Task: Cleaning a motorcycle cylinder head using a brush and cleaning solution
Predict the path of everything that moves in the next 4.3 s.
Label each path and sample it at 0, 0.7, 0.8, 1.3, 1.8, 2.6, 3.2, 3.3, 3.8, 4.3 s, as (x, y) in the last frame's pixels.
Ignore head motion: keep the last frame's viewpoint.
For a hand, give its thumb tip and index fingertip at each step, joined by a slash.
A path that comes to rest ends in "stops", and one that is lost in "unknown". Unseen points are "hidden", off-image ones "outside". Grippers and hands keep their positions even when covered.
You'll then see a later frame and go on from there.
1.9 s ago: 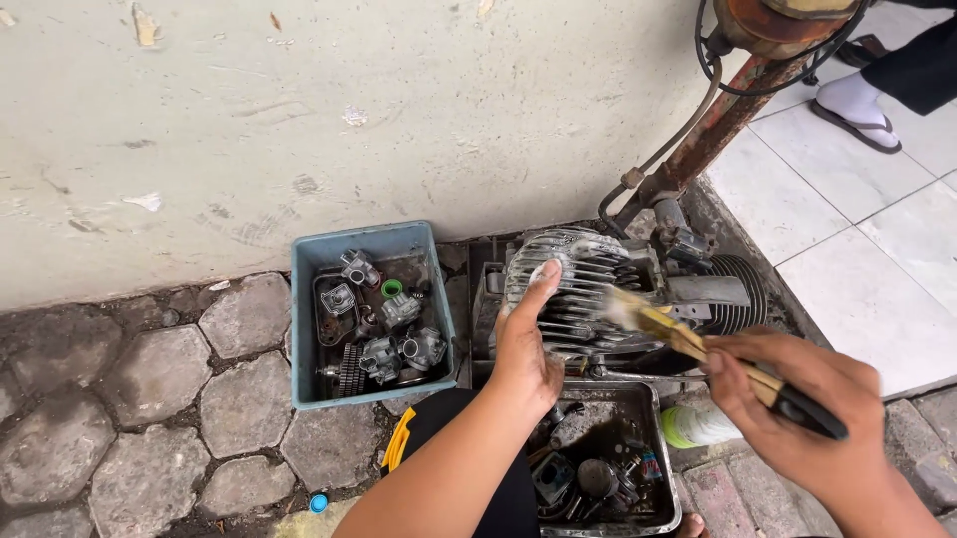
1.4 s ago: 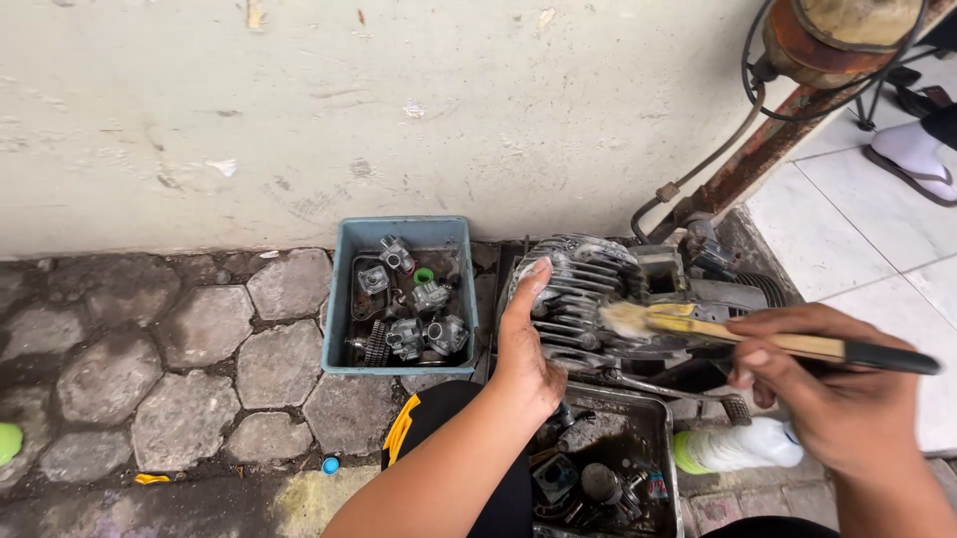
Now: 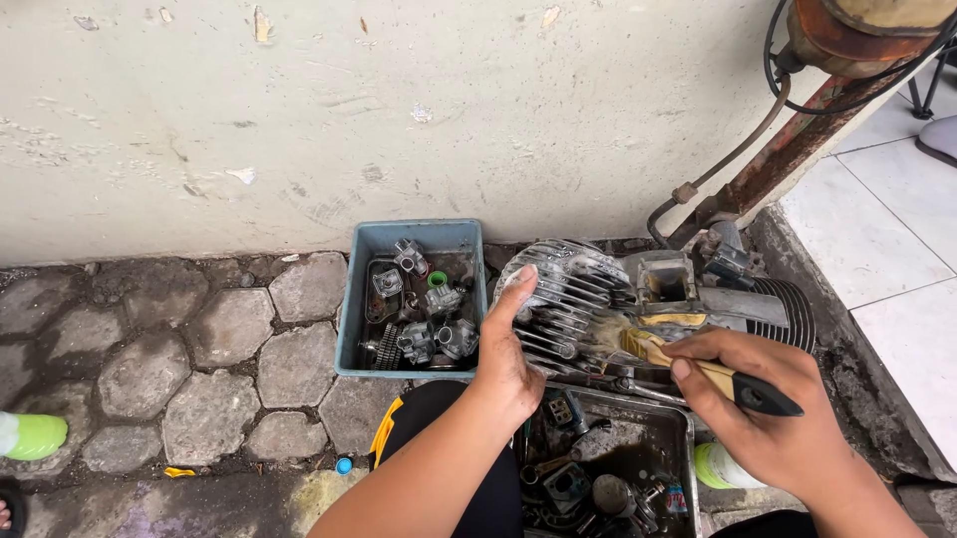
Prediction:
finned metal cylinder head: (565, 306) (561, 307) (558, 305) (562, 305) (556, 302) (568, 311) (573, 318) stops
wooden paintbrush with black handle tip: (700, 372) (702, 360) (710, 374) (721, 373) (733, 365) (773, 336) (739, 348) (753, 359) (749, 375) (752, 391)
left hand: (535, 278)/(537, 266) (514, 274)/(518, 265) (510, 272)/(516, 266) (514, 268)/(527, 264) (502, 270)/(507, 258) (523, 276)/(529, 267) (540, 287)/(542, 276) (543, 286)/(544, 273) (542, 282)/(551, 271) (547, 285)/(554, 275)
right hand: (678, 370)/(673, 361) (681, 373)/(680, 366) (689, 367)/(701, 371) (700, 365)/(706, 367) (720, 355)/(720, 353) (782, 334)/(775, 333) (730, 343)/(727, 347) (738, 347)/(738, 347) (730, 360)/(735, 362) (733, 380)/(733, 376)

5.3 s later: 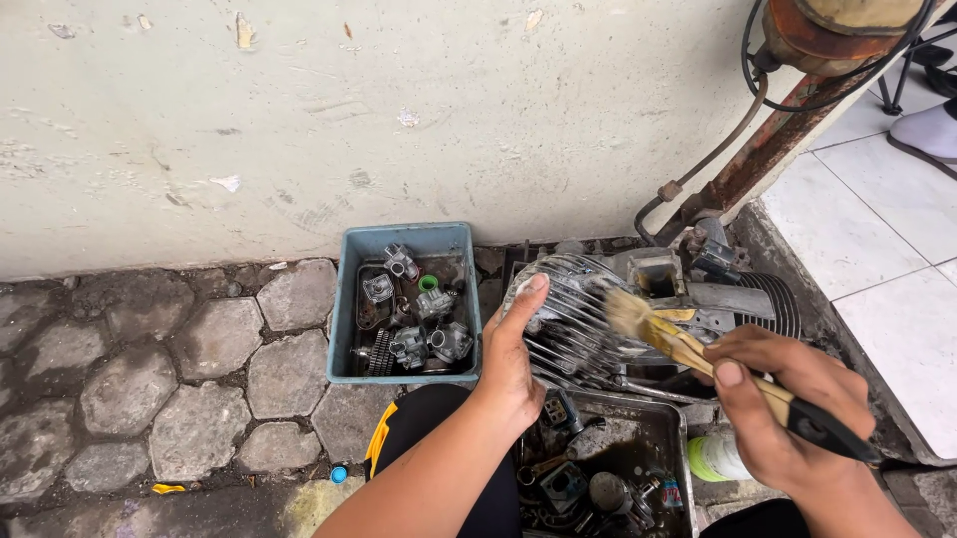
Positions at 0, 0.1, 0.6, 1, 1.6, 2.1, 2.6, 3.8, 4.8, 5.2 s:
finned metal cylinder head: (570, 320) (571, 323) (570, 324) (583, 336) (601, 349) (597, 344) (582, 329) stops
wooden paintbrush with black handle tip: (739, 380) (708, 370) (729, 333) (729, 342) (739, 359) (756, 353) (750, 334) (740, 337) (743, 344) (731, 340)
left hand: (541, 281)/(546, 276) (544, 284)/(549, 277) (545, 289)/(547, 281) (573, 302)/(574, 290) (589, 310)/(578, 301) (581, 307)/(581, 300) (553, 291)/(560, 279) (548, 288)/(554, 275) (554, 289)/(557, 280) (564, 296)/(562, 288)
right hand: (724, 369)/(722, 357) (698, 363)/(693, 356) (729, 334)/(726, 322) (715, 333)/(709, 340) (727, 357)/(721, 353) (751, 348)/(752, 345) (753, 325)/(750, 325) (732, 330)/(730, 325) (733, 333)/(735, 336) (722, 338)/(713, 332)

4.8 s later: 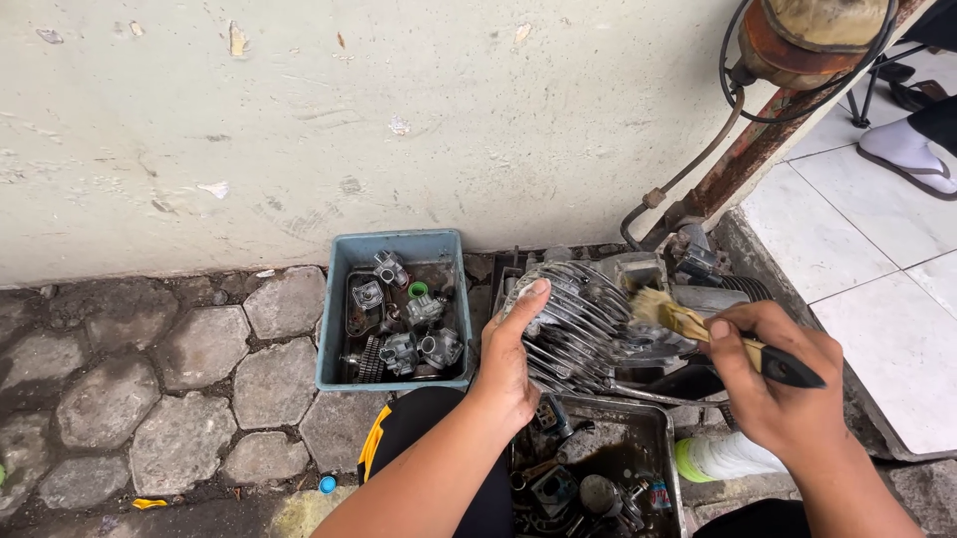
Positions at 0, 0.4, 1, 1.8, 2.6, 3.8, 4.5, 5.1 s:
finned metal cylinder head: (570, 327) (571, 332) (597, 349) (593, 316) (584, 329) (573, 336) stops
wooden paintbrush with black handle tip: (725, 341) (714, 336) (755, 340) (692, 276) (703, 292) (702, 369) (730, 355) (720, 350)
left hand: (546, 289)/(547, 282) (555, 296)/(552, 290) (571, 298)/(571, 296) (525, 293)/(557, 295) (517, 286)/(618, 288) (533, 291)/(576, 309) (532, 292)/(565, 306) (543, 300)/(575, 297)
right hand: (716, 330)/(718, 333) (706, 334)/(697, 329) (747, 321)/(744, 327) (722, 270)/(690, 261) (719, 305)/(698, 282) (688, 380)/(670, 366) (727, 354)/(709, 340) (716, 345)/(697, 338)

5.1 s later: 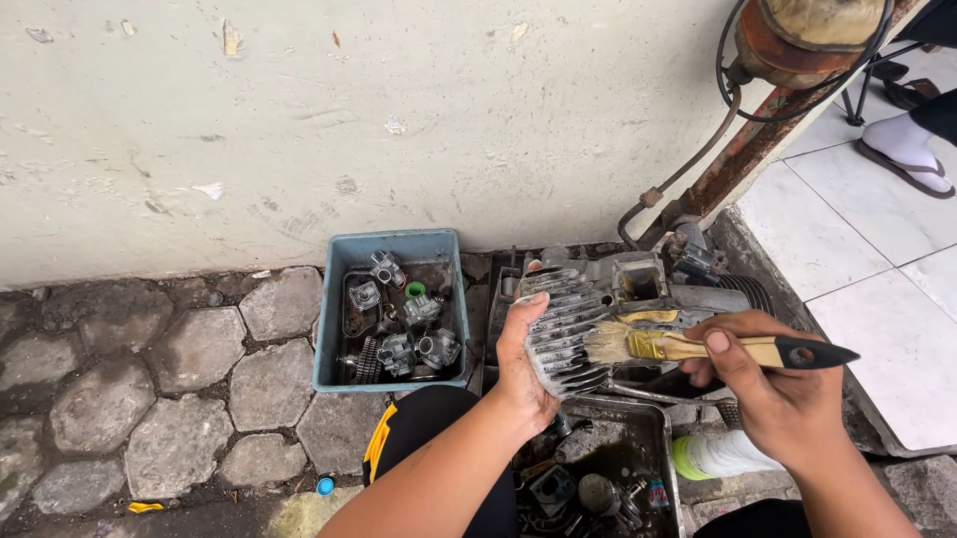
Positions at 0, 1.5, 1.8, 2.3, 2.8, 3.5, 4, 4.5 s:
wooden paintbrush with black handle tip: (719, 348) (703, 386) (696, 376) (697, 382) (704, 371) (706, 380) (697, 388) (697, 385)
left hand: (542, 300)/(574, 296) (543, 311)/(528, 260) (545, 313)/(526, 257) (553, 308)/(539, 259) (550, 310)/(545, 263) (554, 313)/(538, 260) stops
right hand: (715, 344)/(696, 337) (685, 397)/(687, 409) (676, 375)/(688, 380) (674, 381)/(677, 393) (684, 371)/(686, 382) (681, 379)/(682, 381) (669, 385)/(672, 391) (674, 384)/(687, 391)

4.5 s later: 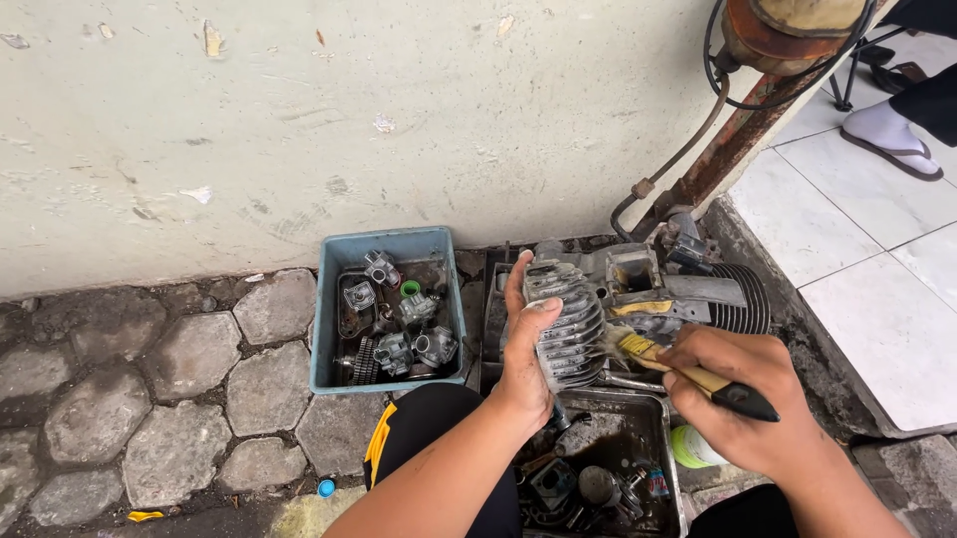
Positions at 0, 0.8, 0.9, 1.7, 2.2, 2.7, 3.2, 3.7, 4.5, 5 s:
wooden paintbrush with black handle tip: (689, 374) (676, 395) (691, 372) (705, 363) (692, 378) (694, 371) (690, 379) (691, 371) (746, 343) (734, 336)
left hand: (551, 309)/(534, 254) (549, 307)/(535, 253) (547, 306)/(535, 257) (536, 298)/(542, 261) (551, 306)/(541, 262) (557, 306)/(545, 255) (565, 310)/(546, 256) (561, 309)/(549, 257) (507, 292)/(557, 255) (501, 293)/(552, 257)
right hand: (666, 374)/(679, 380) (647, 393)/(647, 387) (664, 381)/(666, 385) (679, 371)/(679, 374) (666, 379)/(666, 379) (670, 371)/(669, 378) (662, 379)/(660, 379) (662, 372)/(671, 380) (752, 350)/(730, 333) (749, 342)/(733, 333)

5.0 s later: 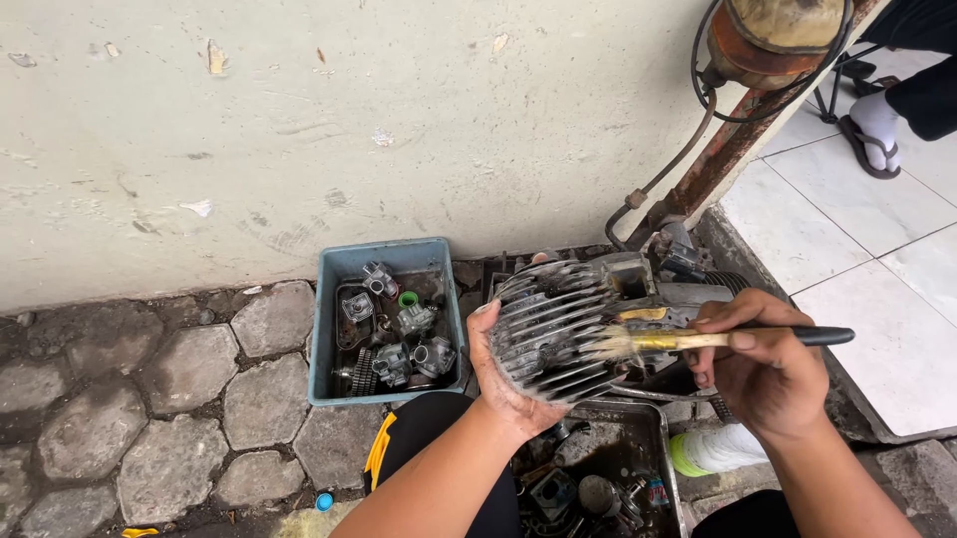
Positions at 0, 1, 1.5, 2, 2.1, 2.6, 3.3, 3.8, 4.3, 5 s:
finned metal cylinder head: (556, 332) (574, 341) (586, 350) (580, 348) (580, 349) (583, 348) (585, 353) (587, 353) (595, 358) (595, 356)
wooden paintbrush with black handle tip: (722, 339) (755, 320) (752, 331) (756, 340) (753, 348) (735, 354) (771, 341) (759, 341) (784, 343) (775, 350)
left hand: (497, 301)/(546, 265) (525, 310)/(571, 264) (538, 318)/(588, 262) (537, 319)/(583, 263) (537, 322)/(582, 263) (542, 315)/(584, 264) (539, 321)/(587, 267) (544, 324)/(588, 265) (562, 338)/(594, 270) (565, 329)/(592, 271)
right hand: (736, 345)/(721, 336) (744, 322)/(739, 314) (733, 329)/(729, 330) (743, 345)/(733, 341) (734, 352)/(728, 344) (714, 346)/(720, 346) (761, 346)/(756, 333) (742, 337)/(735, 338) (776, 353)/(771, 335) (765, 355)/(764, 341)

